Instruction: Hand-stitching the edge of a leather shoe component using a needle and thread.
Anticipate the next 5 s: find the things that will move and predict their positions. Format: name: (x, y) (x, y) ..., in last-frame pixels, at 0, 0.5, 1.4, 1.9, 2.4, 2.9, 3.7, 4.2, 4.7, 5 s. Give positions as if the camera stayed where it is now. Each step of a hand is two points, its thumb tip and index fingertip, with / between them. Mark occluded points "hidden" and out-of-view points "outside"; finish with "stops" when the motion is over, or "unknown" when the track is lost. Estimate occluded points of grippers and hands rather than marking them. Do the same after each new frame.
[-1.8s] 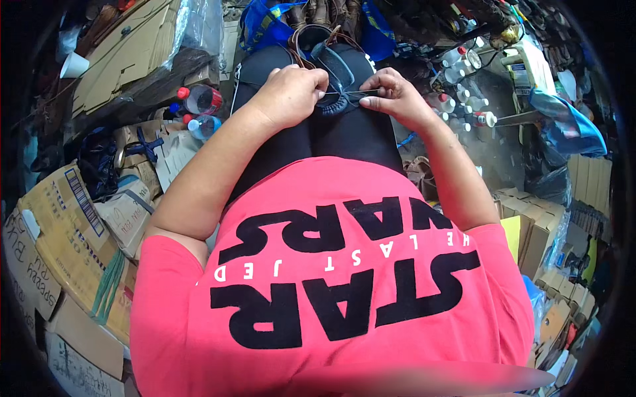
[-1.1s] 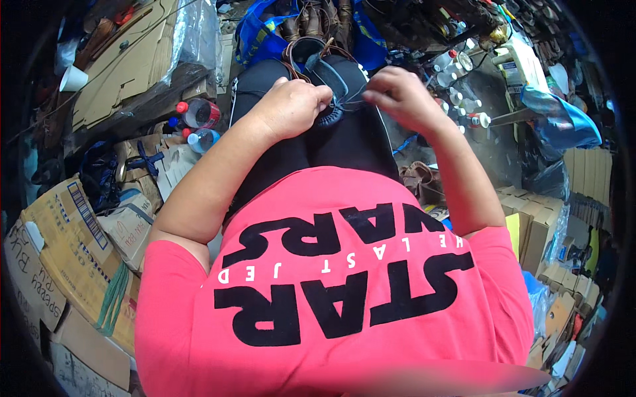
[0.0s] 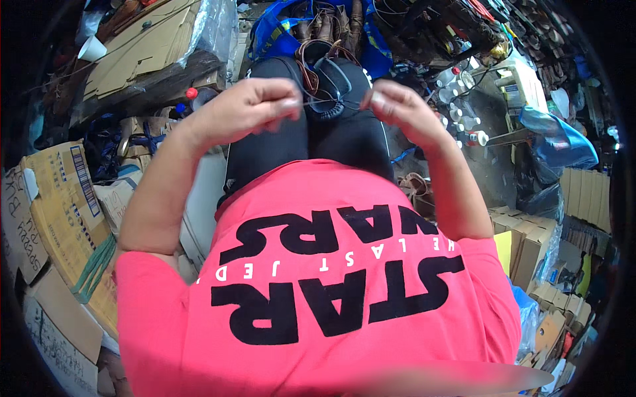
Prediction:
dark thread with needles: (348, 103) (349, 105) (344, 99) (344, 104) (336, 106) (349, 106) (347, 105) (352, 108) (325, 101) (325, 101)
right hand: (379, 97)/(366, 105) (468, 177)/(470, 175) (356, 108)/(350, 102) (362, 115)/(352, 110) (353, 112)/(344, 109) (384, 102)/(376, 104) (426, 154)/(438, 165) (465, 145)/(454, 149) (341, 101)/(343, 83) (339, 105)/(348, 103)

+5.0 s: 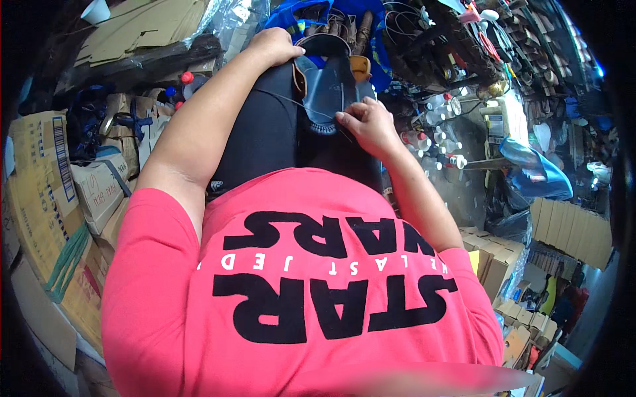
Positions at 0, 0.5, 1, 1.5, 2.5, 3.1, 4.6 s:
dark leather shoe upper: (327, 84) (339, 84) (341, 85) (341, 88) (339, 92) (337, 91) (334, 89)
dark thread with needles: (323, 113) (323, 113) (348, 120) (363, 127) (352, 116) (349, 115) (335, 115)
left hand: (304, 55)/(288, 51) (320, 61)/(313, 42) (340, 130)/(336, 117) (351, 111)/(346, 102) (344, 106)/(350, 106) (343, 108)/(349, 107) (295, 106)/(314, 102)
right hand: (340, 117)/(346, 116) (350, 115)/(359, 117) (356, 115)/(370, 120) (373, 140)/(388, 147) (371, 127)/(364, 119) (368, 128)/(361, 119) (356, 137)/(347, 124)

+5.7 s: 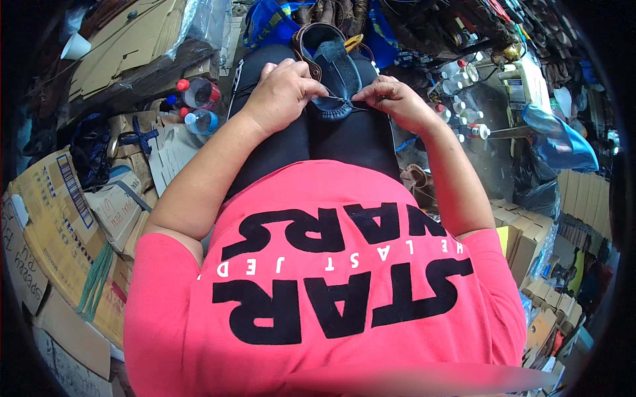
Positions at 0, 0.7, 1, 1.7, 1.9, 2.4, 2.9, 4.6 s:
dark thread with needles: (343, 99) (347, 101) (347, 100) (345, 103) (352, 100) (363, 102) (352, 97) (357, 101)
left hand: (312, 95)/(323, 93) (325, 93)/(332, 93) (323, 104)/(332, 98) (333, 102)/(330, 96) (325, 95)/(323, 92) (331, 99)/(330, 97) (330, 100)/(330, 99) (63, 79)/(54, 83)
right hand: (370, 103)/(356, 100) (367, 104)/(352, 97) (365, 109)/(354, 99) (352, 107)/(354, 102) (363, 103)/(367, 102) (387, 110)/(391, 110) (366, 102)/(369, 98) (474, 175)/(476, 172)

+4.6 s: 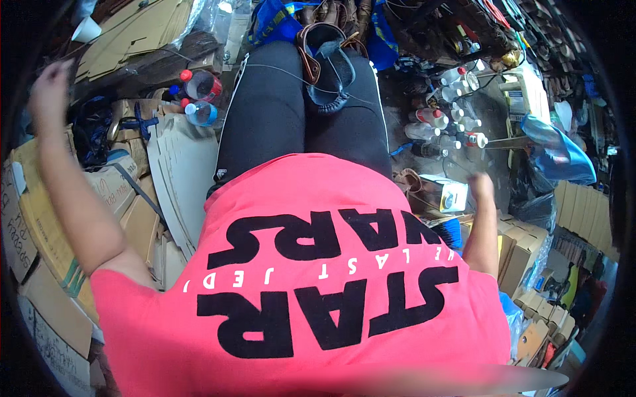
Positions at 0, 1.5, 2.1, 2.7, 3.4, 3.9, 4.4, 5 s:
dark thread with needles: (350, 97) (338, 92) (332, 95) (326, 93) (345, 101) (345, 97) (344, 95) (316, 94)
left hand: (69, 61)/(61, 65) (331, 94)/(339, 91) (323, 101)/(339, 97) (326, 83)/(329, 69) (256, 4)/(261, 36) (246, 14)/(235, 38) (229, 15)/(218, 44) (304, 26)/(277, 25)
right hand: (468, 180)/(470, 177) (354, 106)/(349, 97) (360, 107)/(344, 103) (344, 106)/(338, 97) (431, 120)/(423, 107) (410, 141)/(420, 153) (410, 140)/(419, 148) (344, 85)/(342, 62)

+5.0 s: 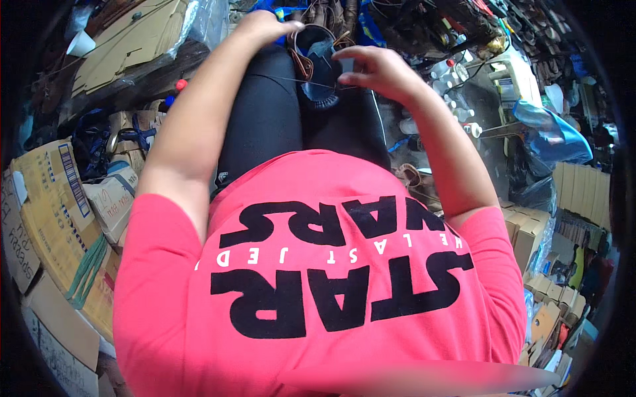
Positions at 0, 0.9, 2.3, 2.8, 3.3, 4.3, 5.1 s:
dark leather shoe upper: (318, 67) (330, 68) (328, 72) (323, 74) (331, 72) (331, 79) (334, 82)
dark thread with needles: (323, 86) (323, 86) (340, 100) (341, 93) (343, 87) (336, 85) (321, 83)
left hand: (300, 29)/(273, 29) (300, 43)/(290, 36) (329, 124)/(322, 111) (327, 122)/(318, 109) (340, 87)/(348, 79) (338, 90)/(341, 86) (335, 91)/(342, 90)
right hand: (341, 83)/(339, 62) (342, 102)/(351, 106) (339, 103)/(348, 106) (338, 98)/(345, 97) (347, 99)/(358, 102) (370, 104)/(361, 96) (361, 102)/(351, 95)

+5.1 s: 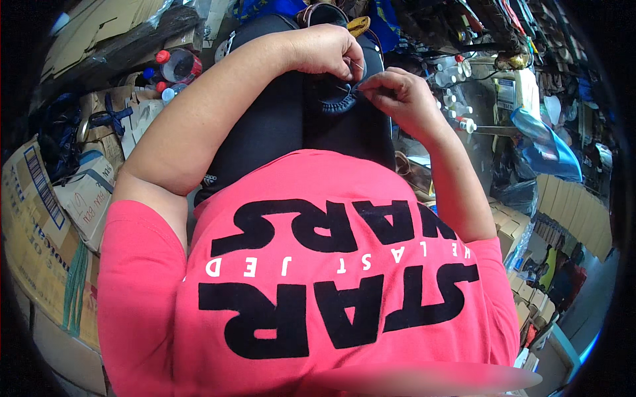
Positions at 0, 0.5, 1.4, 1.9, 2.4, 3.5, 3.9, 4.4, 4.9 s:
dark thread with needles: (354, 89) (362, 92) (343, 88) (350, 93) (350, 94) (347, 87) (360, 88) (369, 90) (357, 89)
left hand: (344, 80)/(352, 79) (349, 86)/(362, 83) (312, 83)/(323, 78) (315, 88)/(325, 86) (325, 81)/(331, 80) (333, 81)/(333, 78) (326, 82)/(323, 78) (327, 87)/(328, 89) (294, 89)/(303, 87)
right hand: (373, 97)/(363, 88) (376, 102)/(370, 92) (370, 118)/(355, 99) (376, 98)/(361, 91) (372, 102)/(356, 91) (355, 90)/(361, 89) (374, 99)/(379, 97) (401, 74)/(403, 68) (381, 99)/(381, 95)

